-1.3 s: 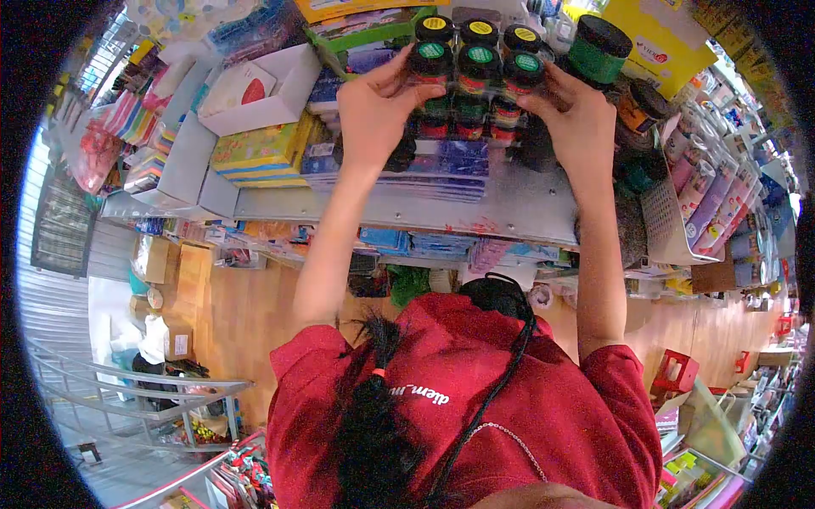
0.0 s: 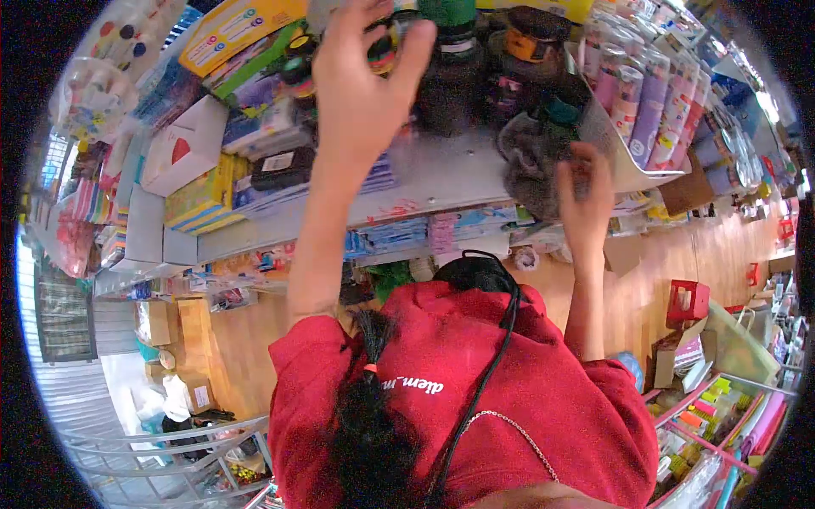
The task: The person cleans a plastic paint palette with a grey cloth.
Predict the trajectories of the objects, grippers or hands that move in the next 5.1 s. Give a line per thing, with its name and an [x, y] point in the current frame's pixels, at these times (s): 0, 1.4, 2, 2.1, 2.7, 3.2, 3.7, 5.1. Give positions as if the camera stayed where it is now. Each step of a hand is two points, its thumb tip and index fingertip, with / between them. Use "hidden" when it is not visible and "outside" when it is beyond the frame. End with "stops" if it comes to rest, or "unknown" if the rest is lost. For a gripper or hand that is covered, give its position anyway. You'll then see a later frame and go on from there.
grey cloth: [537, 163] [504, 167] stops
orange paint jar with black lid: [534, 36] [536, 29] [554, 144] [548, 144] [551, 156] stops
green paint jar with black lid: [447, 10] [447, 10] [447, 10] [447, 10] [447, 10] [554, 26] [662, 73] [570, 123]
black paint jar with white label: [453, 43] [453, 43] [453, 43] [453, 43] [451, 43] [438, 37] [529, 118] [510, 138]
left hand: [431, 17]/outside [557, 43]/[530, 2] [569, 167]/[548, 118] [562, 167]/[544, 122] [506, 48]/[442, 11] [478, 44]/[423, 14] [562, 148]/[525, 104] [520, 164]/[492, 127]
right hand: [564, 166]/[578, 144] [595, 198]/[590, 188] [585, 189]/[584, 177] [584, 188]/[583, 176] [585, 141]/[592, 120] [422, 5]/outside [649, 58]/[669, 35] [559, 140]/[588, 108]

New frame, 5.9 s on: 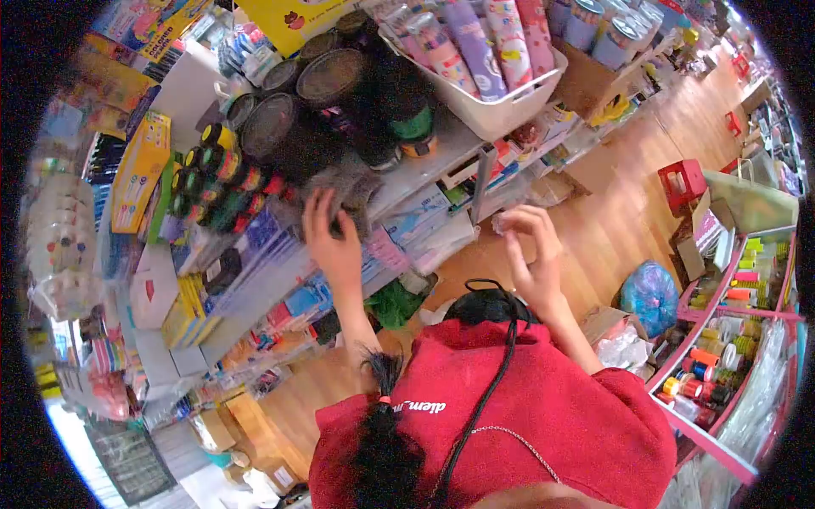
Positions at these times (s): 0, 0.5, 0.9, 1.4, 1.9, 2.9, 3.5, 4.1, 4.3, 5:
light blue penguin box: hidden outside outside outside outside [667, 24] [720, 84] [695, 68] [704, 89] [663, 130]
left hand: [339, 212]/[329, 192] [555, 127]/[553, 114] [612, 80]/[610, 67] [596, 81]/[584, 73] [625, 86]/[604, 82] [701, 61]/[693, 50] [700, 53]/[685, 19] [699, 72]/[684, 47] [699, 73]/[684, 49] [664, 109]/[637, 109]
right hand: [508, 234]/[506, 218] [638, 215]/[634, 208] [650, 146]/[646, 140] [665, 79]/[661, 74] [679, 16]/[682, 0] [694, 56]/[686, 46] [721, 90]/[709, 71] [712, 46]/[705, 34] outside outside

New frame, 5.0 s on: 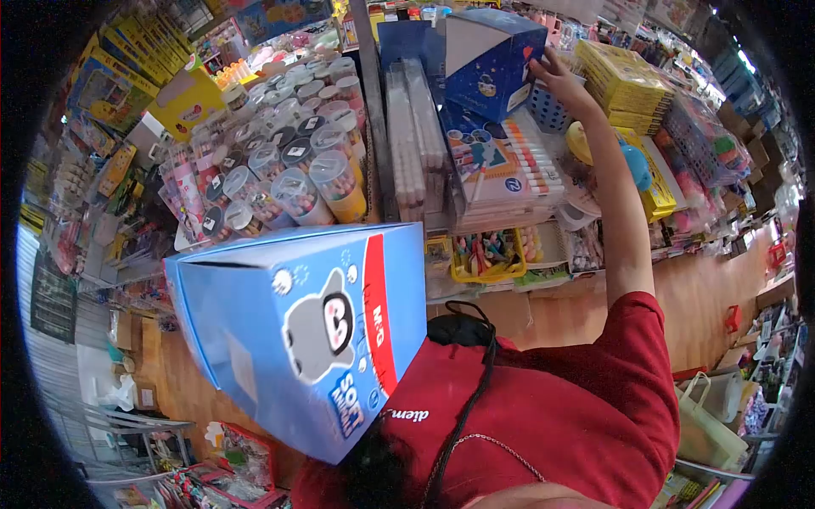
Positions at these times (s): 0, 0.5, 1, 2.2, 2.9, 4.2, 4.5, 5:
light blue penguin box: [303, 333] [293, 337] [318, 338] [501, 98] [506, 94] [498, 88] stops
left hand: [350, 313]/[290, 297] [347, 312]/[293, 294] [347, 319]/[294, 299] [503, 99]/[436, 61] [520, 90]/[473, 72] [594, 199]/[584, 187] [556, 202]/[559, 192] [565, 209]/[566, 201]
right hand: [526, 63]/[536, 47] [485, 83]/[520, 33] [485, 77]/[494, 45] [611, 205]/[603, 189] [665, 284]/[658, 277] [691, 240]/[692, 231] [653, 213]/[663, 192] [662, 211]/[669, 193]

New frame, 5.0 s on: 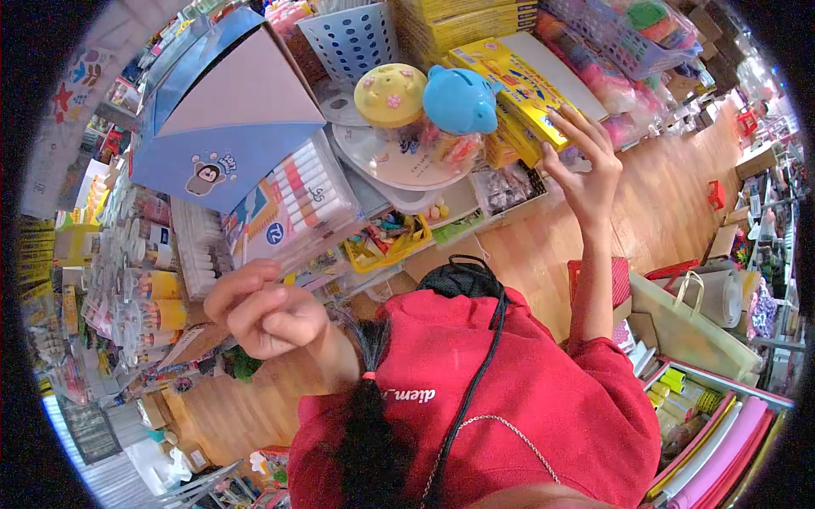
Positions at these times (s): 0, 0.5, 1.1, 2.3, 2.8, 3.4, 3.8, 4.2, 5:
flat yellow box: [520, 92] [531, 78] [539, 77] stops
clear jar with blue piggy lid: [457, 112] [457, 112] [476, 98] [212, 224] [206, 229] stops
clear jar with yellow flowered lid: [391, 102] [391, 102] [391, 102] [381, 97] [325, 130] [275, 172] stops
white oval palette with brushes: [336, 102] [336, 102] [336, 102] [336, 102] [344, 107] [352, 113] [359, 119] [365, 108] [365, 108]
left hand: [270, 302]/[268, 289] [276, 274]/[285, 266] [279, 270]/[288, 262] [265, 225]/[171, 250] [262, 222]/[167, 259] [264, 231]/[171, 256] [217, 357]/[180, 348] [238, 369]/[208, 362] [475, 183]/[463, 155]
right hand: [550, 146]/[556, 115] [553, 129]/[567, 88] [481, 115]/[492, 48] [369, 125]/[375, 60] [303, 175]/[321, 39] [271, 192]/[258, 111] [392, 122]/[382, 91] [363, 66]/[369, 34] [346, 27]/[343, 1]

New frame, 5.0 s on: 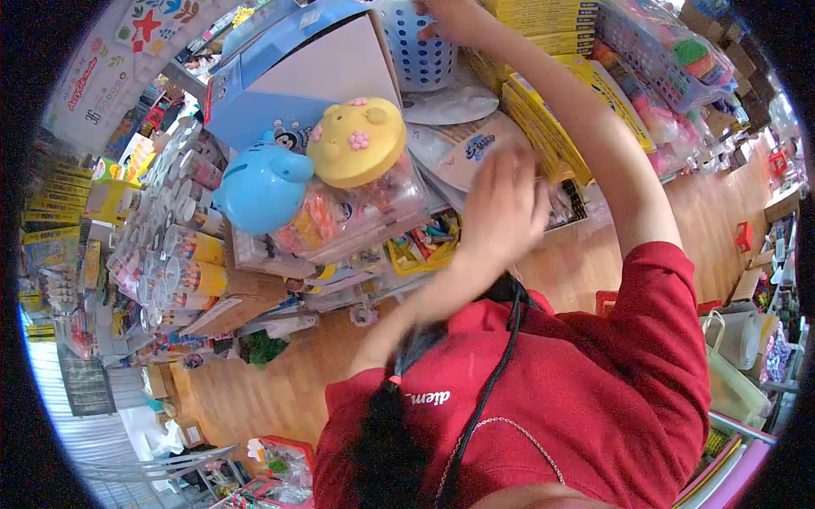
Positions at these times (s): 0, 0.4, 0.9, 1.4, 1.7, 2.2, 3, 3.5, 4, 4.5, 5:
perforated basket of paintbrushes: [420, 46] [423, 51] [418, 48] [418, 47] [419, 48] [423, 64] stops
white oval palette with brushes: [452, 106] [455, 110] [467, 138] [468, 140] [474, 150] [476, 154] [527, 179] [652, 195] [684, 97] [606, 108] [617, 105]
left hand: [538, 192]/[531, 164] [501, 143]/[465, 114] [505, 199]/[497, 166] [502, 195]/[503, 143] [498, 200]/[510, 162] [500, 209]/[511, 171] [511, 215]/[529, 189] [626, 283]/[654, 278] [552, 272]/[562, 260] [539, 242]/[553, 223] [544, 244]/[543, 187]
right hand: [425, 33]/[424, 8] [432, 34]/[428, 8] [426, 34]/[421, 11] [428, 31]/[424, 8] [425, 34]/[422, 10] [433, 60]/[423, 39] [613, 106]/[607, 80] [698, 191]/[701, 160] [724, 117]/[724, 97] [590, 135]/[584, 115] [603, 132]/[602, 121]

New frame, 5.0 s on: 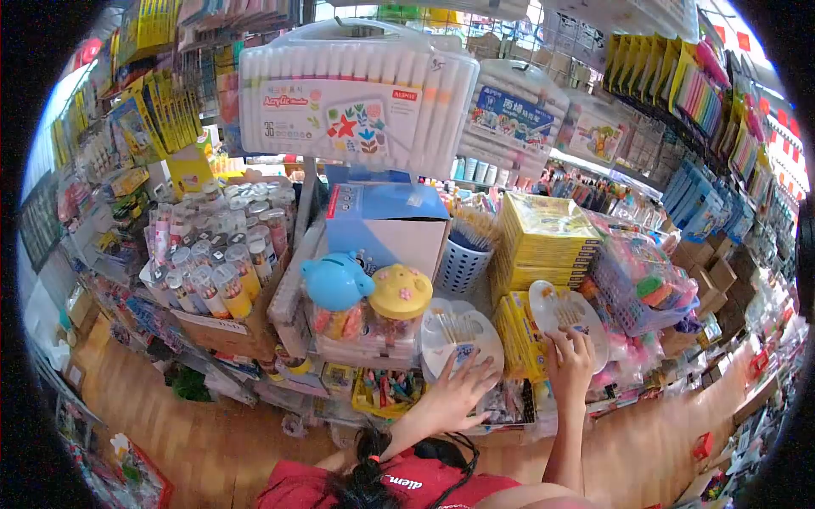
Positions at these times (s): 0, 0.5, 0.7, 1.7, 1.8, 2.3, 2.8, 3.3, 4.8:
white oval palette with brushes: [568, 324] [570, 330] [569, 327] [570, 334] [570, 333] [574, 330] [575, 330] [533, 310] [533, 310]
white scalloped palette with brushes: [461, 341] [461, 341] [461, 341] [461, 341] [461, 341] [462, 345] [474, 341] [499, 324] [562, 343]
left hand: [486, 411]/[499, 372] [469, 394]/[485, 365] [472, 395]/[484, 366] [463, 383]/[485, 366] [464, 382]/[484, 364] [464, 386]/[486, 367] [469, 378]/[488, 355] [440, 351]/[448, 329] [467, 384]/[459, 362]
right hand: [554, 343]/[556, 335] [559, 356]/[560, 346] [554, 361]/[566, 339] [558, 366]/[567, 341] [559, 365]/[568, 340] [558, 364]/[569, 338] [557, 365]/[568, 338] [576, 373]/[592, 349] [548, 385]/[570, 343]

